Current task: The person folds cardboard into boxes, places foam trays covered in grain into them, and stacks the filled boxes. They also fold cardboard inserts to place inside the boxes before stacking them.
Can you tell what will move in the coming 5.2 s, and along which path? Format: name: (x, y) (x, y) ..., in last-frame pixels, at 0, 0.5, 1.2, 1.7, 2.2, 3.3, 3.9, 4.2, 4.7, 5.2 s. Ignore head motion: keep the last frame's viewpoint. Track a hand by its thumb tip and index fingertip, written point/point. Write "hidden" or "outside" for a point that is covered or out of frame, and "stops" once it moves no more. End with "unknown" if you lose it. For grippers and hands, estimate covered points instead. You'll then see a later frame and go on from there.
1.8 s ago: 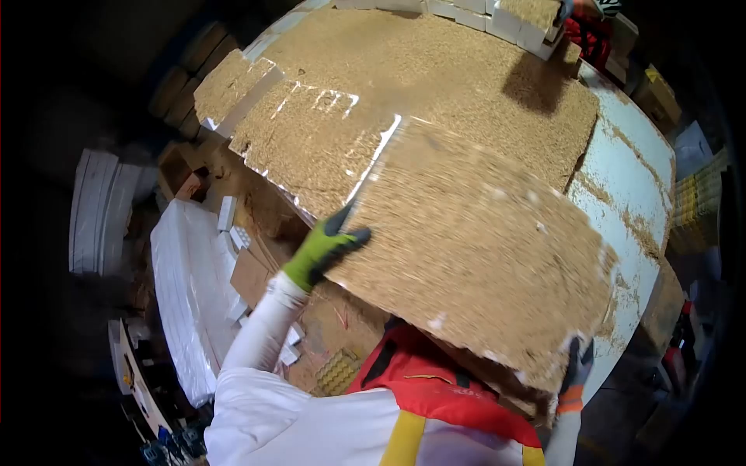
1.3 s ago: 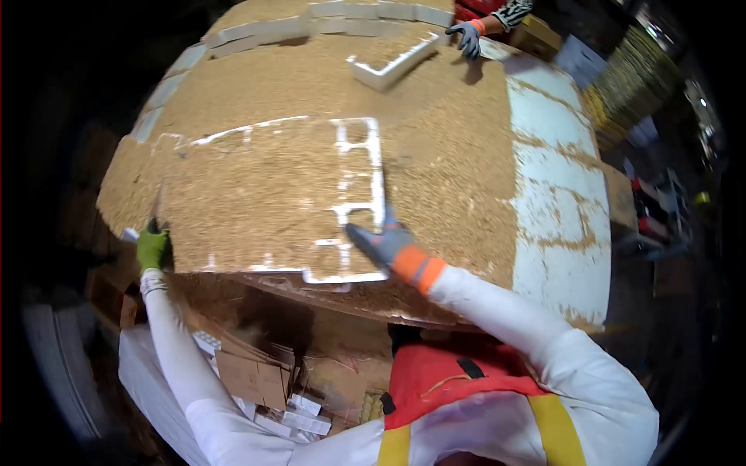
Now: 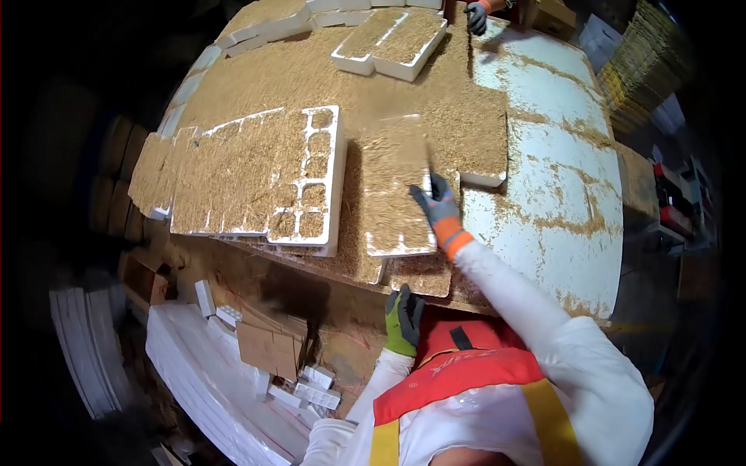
grain-covered foam tray: (396, 189) (370, 181) hidden hidden hidden hidden hidden hidden hidden hidden
grain-covered foam tray: (420, 276) (438, 234) (371, 165) stops
grain-covered foam tray: (483, 134) (483, 134) (483, 134) (480, 136) (450, 104) (438, 104) stops
left hand: (418, 302)/(406, 286) (418, 298)/(412, 286) (354, 261)/(356, 240) (425, 256)/(425, 246) (432, 176)/(436, 173) (533, 270)/(541, 252) (499, 308)/(496, 305) (425, 339)/(416, 329) (340, 420)/(336, 419) (299, 381)/(302, 381)
right hand: (409, 190)/(426, 176) (448, 224)/(465, 213) (379, 151)/(403, 144) (485, 154)/(502, 154) (455, 123)/(474, 120) (568, 118)/(580, 113) (598, 278)/(611, 278) (496, 282)/(519, 276) (371, 291)/(377, 270) (261, 327)/(254, 316)

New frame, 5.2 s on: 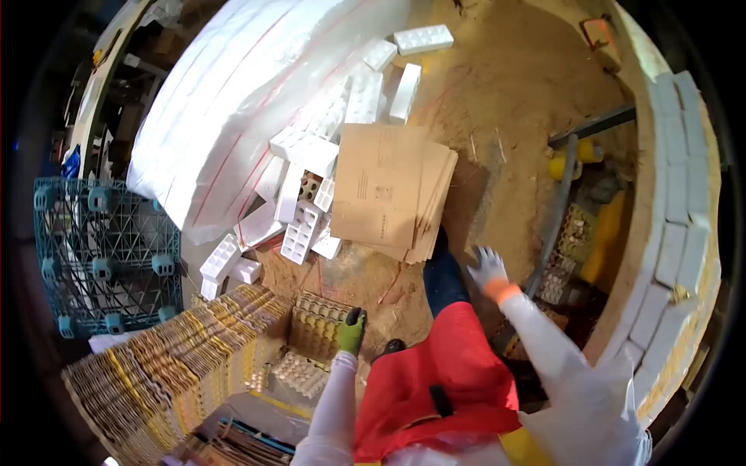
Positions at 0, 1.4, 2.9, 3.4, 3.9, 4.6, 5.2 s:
stack of flattened cardboard boxes: (390, 190) (406, 225) outside outside outside outside outside
left hand: (364, 313)/(361, 309) (347, 254)/(360, 255) (422, 463)/(419, 455) outside outside outside outside
right hand: (464, 268)/(478, 246) (481, 208)/(486, 203) outside outside outside outside outside

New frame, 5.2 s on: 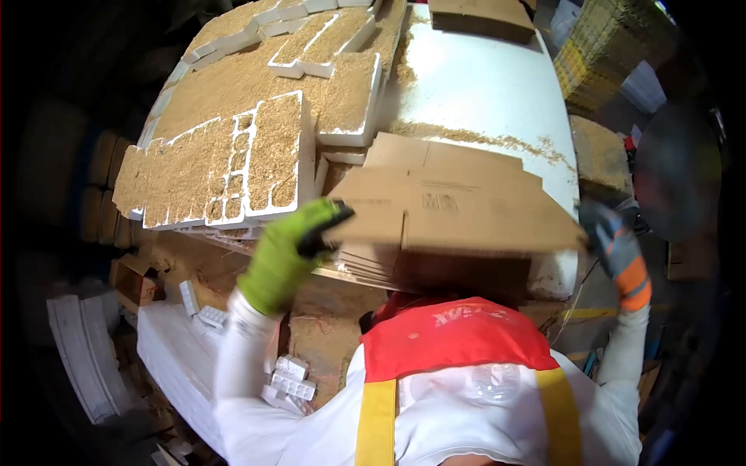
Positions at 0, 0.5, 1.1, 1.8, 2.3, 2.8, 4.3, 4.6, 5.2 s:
grain-covered foam tray: (277, 155) (277, 155) (277, 155) (277, 155) (277, 155) hidden (285, 151) (269, 161) (437, 204)
brown cardboard box: (449, 212) (469, 195) (491, 280) (589, 317) (578, 323) (629, 234) (335, 202) (397, 207) (365, 234)
left hand: (336, 250)/(348, 210) (440, 157)/(445, 90) (366, 213)/(381, 187) (427, 197)/(431, 168) (382, 185)/(346, 146) (372, 279)/(308, 156) (331, 199)/(315, 172) (339, 200)/(332, 168) (334, 187)/(332, 170)
right hand: (587, 226)/(580, 214) (512, 107)/(500, 89) (454, 132)/(442, 85) (505, 201)/(495, 153) (536, 139)/(554, 131) (554, 251)/(564, 208) (279, 157)/(232, 175) (274, 185)/(198, 108) (415, 287)/(402, 159)

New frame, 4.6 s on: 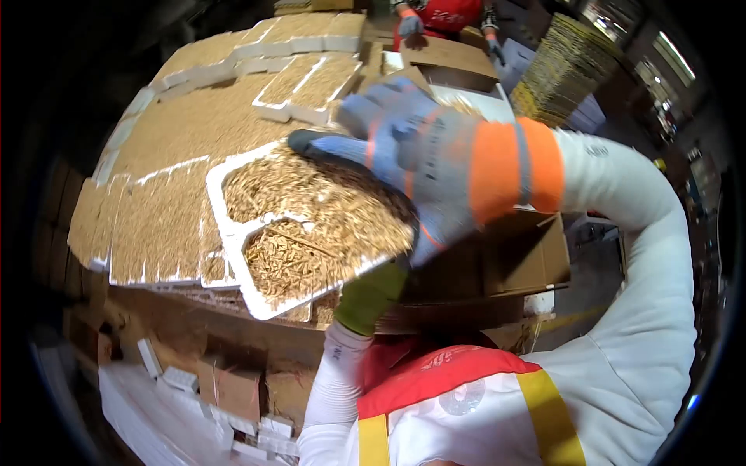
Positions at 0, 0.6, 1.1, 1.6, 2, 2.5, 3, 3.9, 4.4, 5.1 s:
grain-covered foam tray: (326, 216) (469, 249) (477, 258) (477, 258) (477, 258) hidden hidden hidden hidden hidden
grain-covered foam tray: (352, 137) (352, 137) (352, 137) (347, 160) (360, 142) (477, 236) (476, 263) hidden hidden (480, 267)
brown cardboard box: (484, 256) (460, 272) (478, 252) (465, 252) (476, 262) (457, 297) (444, 265) (428, 259) stops
cardboard insert sheet: hidden (425, 162) (425, 162) (425, 162) (425, 162) (425, 162) (425, 162) (471, 155) (495, 168) (569, 216)
left hand: (404, 255)/(391, 224) (397, 242)/(382, 225) (410, 242)/(384, 219) (399, 287)/(376, 251) (413, 275)/(381, 242) (380, 288)/(379, 268) (390, 282)/(388, 257) (460, 169)/(479, 165) unknown
right hand: (401, 245)/(305, 138) (498, 318)/(484, 216) (459, 178)/(421, 148) (357, 145)/(312, 145) (380, 149)/(319, 131) (513, 288)/(477, 154) (500, 300)/(492, 229) (507, 259)/(503, 250) unknown

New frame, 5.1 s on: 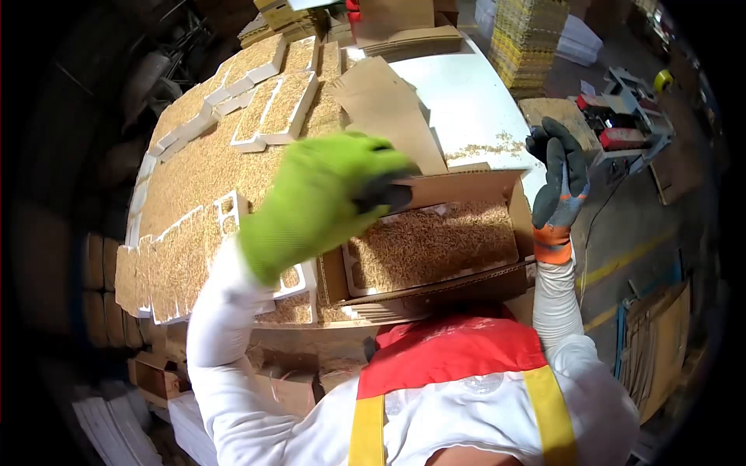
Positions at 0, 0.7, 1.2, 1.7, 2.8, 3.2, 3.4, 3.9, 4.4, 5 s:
brown cardboard box: (429, 250) (429, 250) (429, 250) (429, 250) (499, 133) (513, 134) (520, 127) stops
brown cardboard box: hidden hidden hidden hidden (450, 228) (450, 228) (450, 228) (434, 231) (436, 233) (431, 216)
cardboard insert sheet: (449, 189) (460, 203) (424, 259) (440, 273) (539, 125) (530, 126) (528, 116) stops
left hand: (381, 199)/(404, 168) (426, 205)/(427, 187) (384, 287)/(410, 269) (365, 284)/(385, 249) (475, 112)/(473, 121) (481, 125)/(479, 128) (473, 134)/(465, 130) (394, 290)/(393, 271) (359, 309)/(363, 288) (446, 210)/(437, 169)
right hand: (555, 144)/(551, 123) (481, 199)/(479, 172) (488, 271)/(472, 256) (462, 295)/(458, 268) (581, 145)/(572, 137) (555, 150)/(553, 152) (562, 167)/(562, 169) (506, 264)/(527, 251) (518, 253)/(537, 232) (461, 142)/(455, 128)

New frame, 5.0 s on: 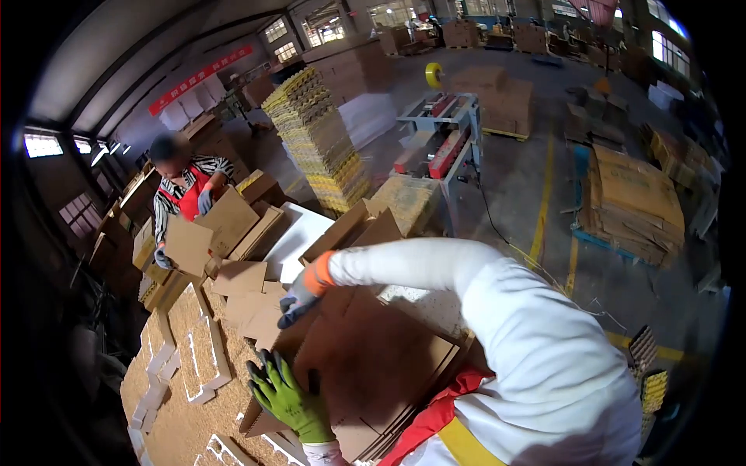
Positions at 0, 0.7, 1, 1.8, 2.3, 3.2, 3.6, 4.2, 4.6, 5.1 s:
foam tray with visible grain-filled cells: (224, 451) (224, 451) (224, 451) (224, 451) (224, 451) (224, 451) (224, 451) outside outside (293, 413)
brown cardboard box: (344, 367) (339, 380) (339, 386) (337, 398) (353, 395) (376, 377) (345, 385) (329, 400) (332, 387) (366, 398)
left hand: (310, 370)/(279, 357) (282, 411)/(271, 399) (304, 409)/(291, 394) (288, 413)/(268, 403) (287, 423)/(266, 424) (308, 456)/(279, 446) (293, 436)/(278, 434) stops
right hand: (285, 328)/(288, 315) (287, 352)/(259, 340) (392, 374)/(329, 320) (362, 370)/(353, 359) (319, 364)/(290, 326) (403, 308)/(391, 292) (217, 436)/(205, 426) (265, 460)/(224, 465) (245, 463)/(198, 461) (339, 417)/(280, 395)

